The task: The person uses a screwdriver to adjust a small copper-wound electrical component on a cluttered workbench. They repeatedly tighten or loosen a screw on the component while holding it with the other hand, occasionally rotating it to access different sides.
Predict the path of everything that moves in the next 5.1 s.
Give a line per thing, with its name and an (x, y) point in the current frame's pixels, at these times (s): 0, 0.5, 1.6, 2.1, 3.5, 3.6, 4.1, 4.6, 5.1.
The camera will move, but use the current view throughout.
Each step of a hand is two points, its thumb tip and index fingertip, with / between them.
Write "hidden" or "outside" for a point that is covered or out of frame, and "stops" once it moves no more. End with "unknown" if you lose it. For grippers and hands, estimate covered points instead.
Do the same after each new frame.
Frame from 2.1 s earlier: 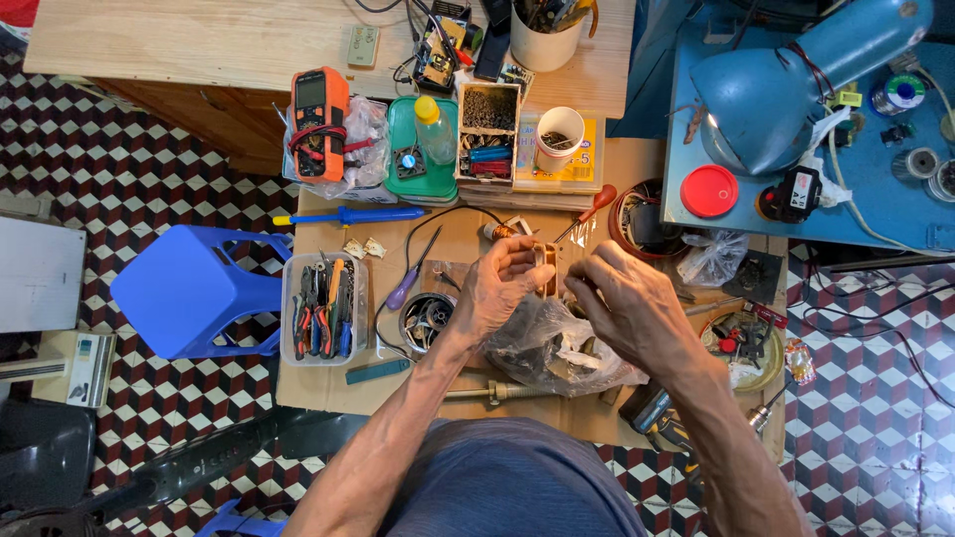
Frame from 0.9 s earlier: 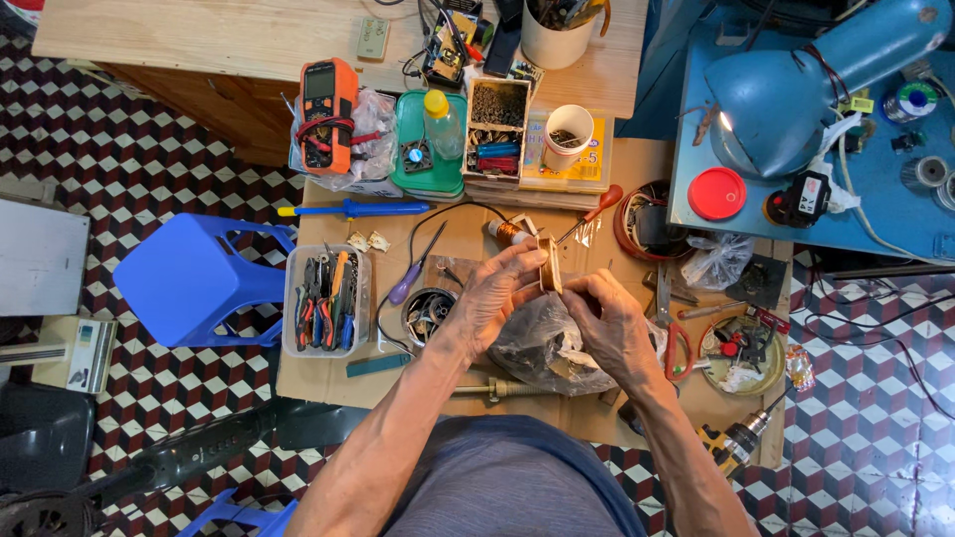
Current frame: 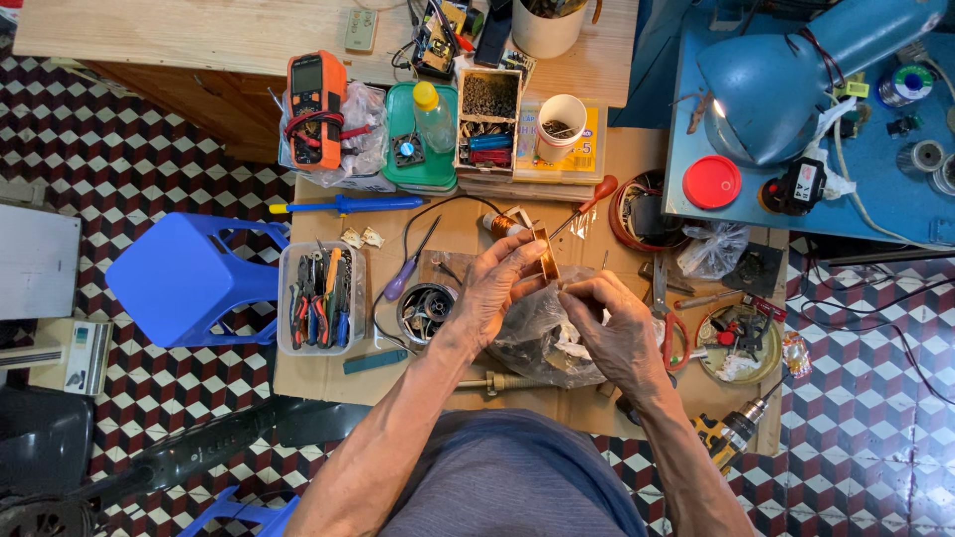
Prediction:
small copper-wound rectangular bobbin: (543, 257) (550, 273) (541, 274) (543, 257) (539, 265) (539, 256) (539, 254) (541, 256) (549, 277)
left hand: (534, 248)/(537, 235) (550, 278)/(544, 244) (535, 273)/(541, 247) (531, 249)/(540, 237) (530, 263)/(539, 238) (529, 253)/(535, 232) (532, 246)/(536, 232) (540, 252)/(535, 230) (549, 282)/(543, 248)
right hand: (565, 302)/(568, 297) (568, 261)/(577, 250) (555, 289)/(554, 282) (558, 305)/(559, 298) (554, 269)/(552, 264) (552, 286)/(550, 281) (557, 303)/(559, 297) (562, 297)/(563, 290) (568, 249)/(572, 239)

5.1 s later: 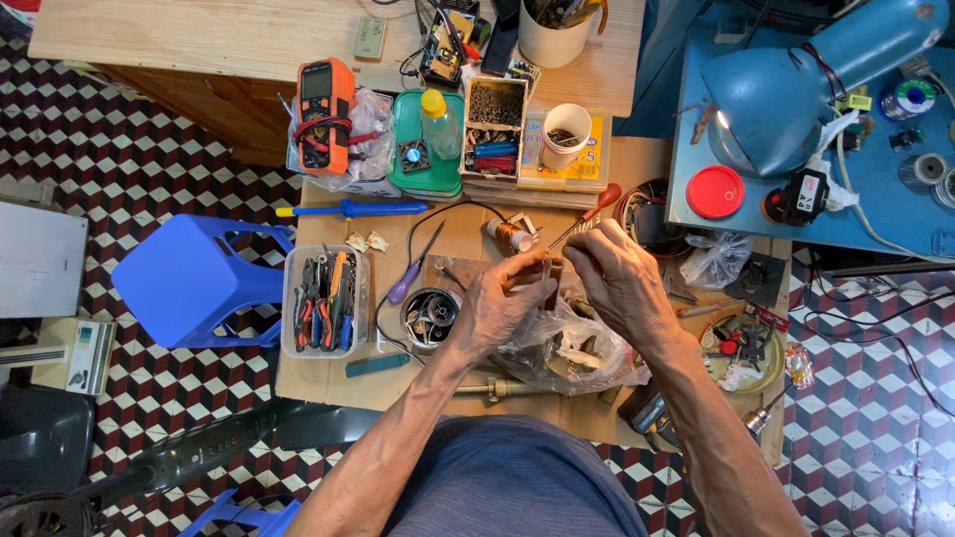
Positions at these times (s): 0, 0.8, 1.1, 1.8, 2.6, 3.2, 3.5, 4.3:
small copper-wound rectangular bobbin: (551, 282) (536, 262) (536, 256) (538, 261) (544, 286) (540, 278) (534, 272) (534, 261)
left hand: (551, 287)/(545, 253) (529, 251)/(535, 239) (527, 248)/(531, 239) (537, 255)/(529, 236) (549, 293)/(540, 256) (519, 271)/(540, 260) (508, 264)/(531, 259) (511, 254)/(528, 249)
right hand: (569, 254)/(573, 244) (557, 297)/(557, 292) (556, 300)/(557, 294) (557, 300)/(558, 293) (565, 257)/(565, 245) (560, 272)/(562, 267) (563, 284)/(564, 275) (561, 296)/(564, 287)

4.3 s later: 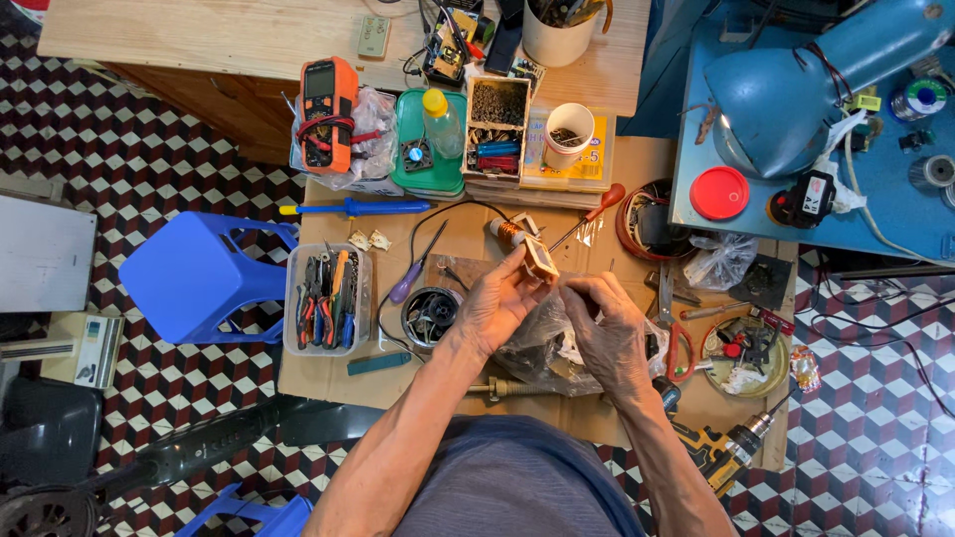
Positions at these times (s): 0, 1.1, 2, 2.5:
left hand: (516, 252)/(533, 247) (557, 281)/(553, 246) (518, 275)/(537, 258) (515, 259)/(528, 251)
right hand: (565, 296)/(568, 288) (575, 249)/(580, 238) (562, 282)/(566, 277) (562, 293)/(564, 288)

